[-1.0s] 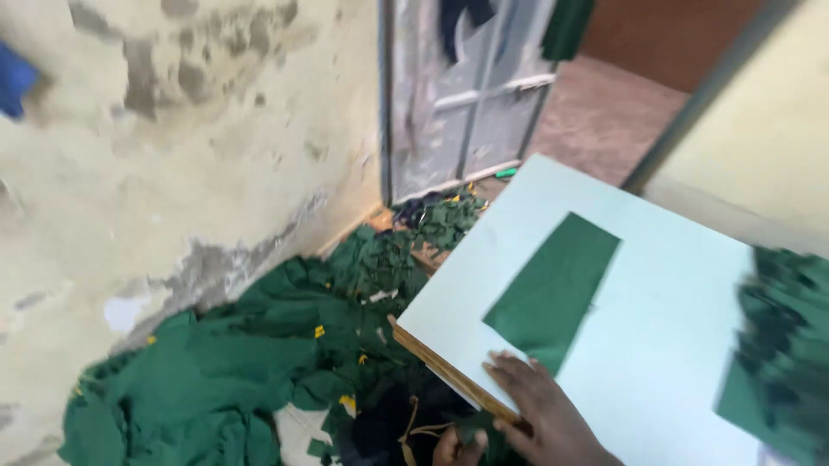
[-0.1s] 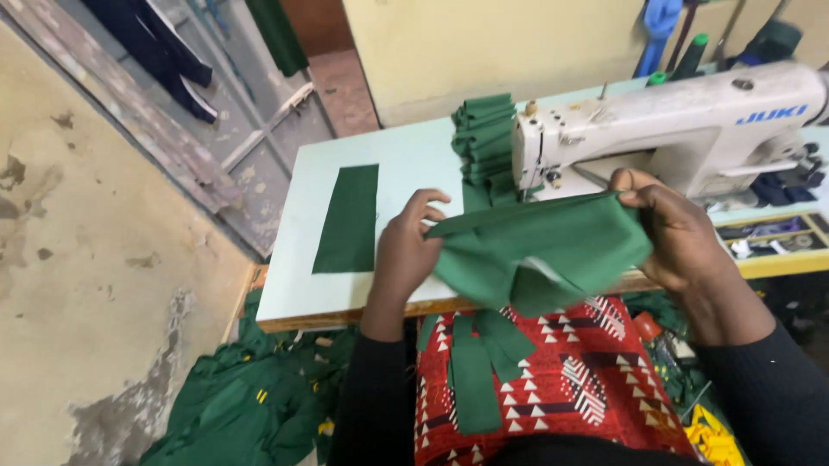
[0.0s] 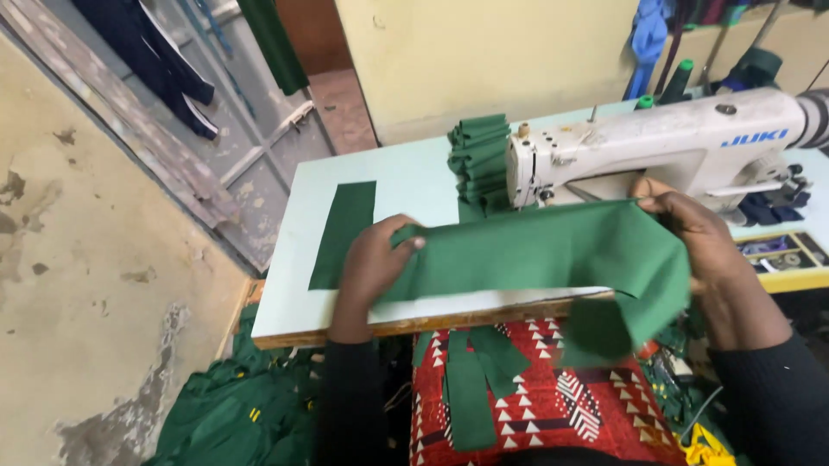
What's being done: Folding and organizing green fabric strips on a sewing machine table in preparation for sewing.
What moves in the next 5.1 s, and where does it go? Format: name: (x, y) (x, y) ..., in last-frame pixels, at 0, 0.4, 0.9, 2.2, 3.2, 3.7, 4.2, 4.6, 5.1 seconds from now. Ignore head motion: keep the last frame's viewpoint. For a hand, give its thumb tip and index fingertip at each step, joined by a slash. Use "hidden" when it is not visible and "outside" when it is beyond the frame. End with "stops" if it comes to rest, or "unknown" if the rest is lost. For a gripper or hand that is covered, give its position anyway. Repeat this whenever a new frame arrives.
long green fabric strip: (544, 252) (548, 288) (619, 322) (624, 263) (531, 186) (491, 165) (510, 172) (502, 325) (525, 335)
tapered green fabric piece: (345, 233) (345, 233) (345, 233) (509, 241) hidden hidden hidden hidden hidden
left hand: (418, 245)/(416, 224) (439, 252)/(427, 246) (321, 266)/(301, 270) (557, 170)/(563, 149) outside outside outside (497, 215)/(507, 219) (535, 252)/(525, 226)
right hand: (644, 205)/(650, 217) (608, 272)/(600, 265) (616, 302)/(607, 287) (588, 188)/(581, 181) (601, 213)/(556, 166) (526, 264)/(518, 243) (536, 286)/(534, 301) (518, 383)/(502, 378) (526, 380)/(520, 383)

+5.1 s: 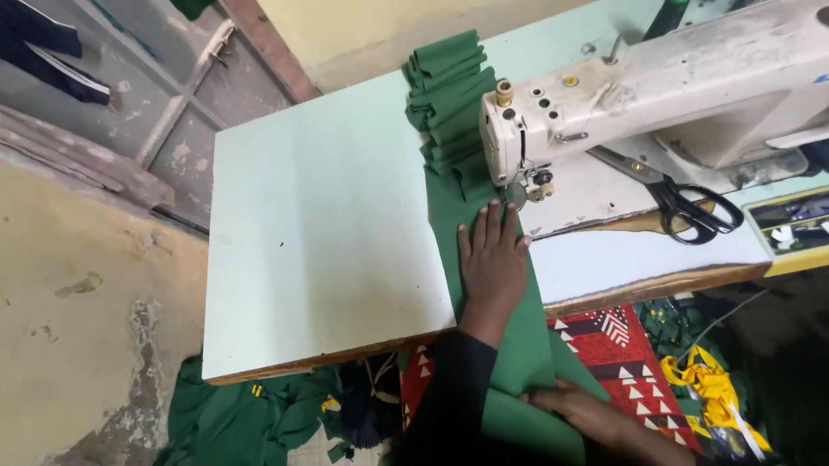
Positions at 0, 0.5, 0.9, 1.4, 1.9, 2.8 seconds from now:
long green fabric strip: (521, 349) (520, 329) (508, 308) (498, 268) (485, 235) (452, 148)
ruffled chain of sewn green strips: (448, 106) (448, 106) (449, 105) (451, 73) (459, 98) (456, 89)
left hand: (528, 243)/(513, 209) (520, 247)/(512, 214) (495, 220)/(490, 195) (466, 160)/(467, 140) (521, 295)/(520, 266) (483, 170)/(474, 149)
right hand: (525, 401)/(517, 396) (519, 362)/(511, 361) (516, 337)/(502, 344) (528, 338)/(514, 343) (529, 339)/(537, 373) (518, 237)/(514, 219)

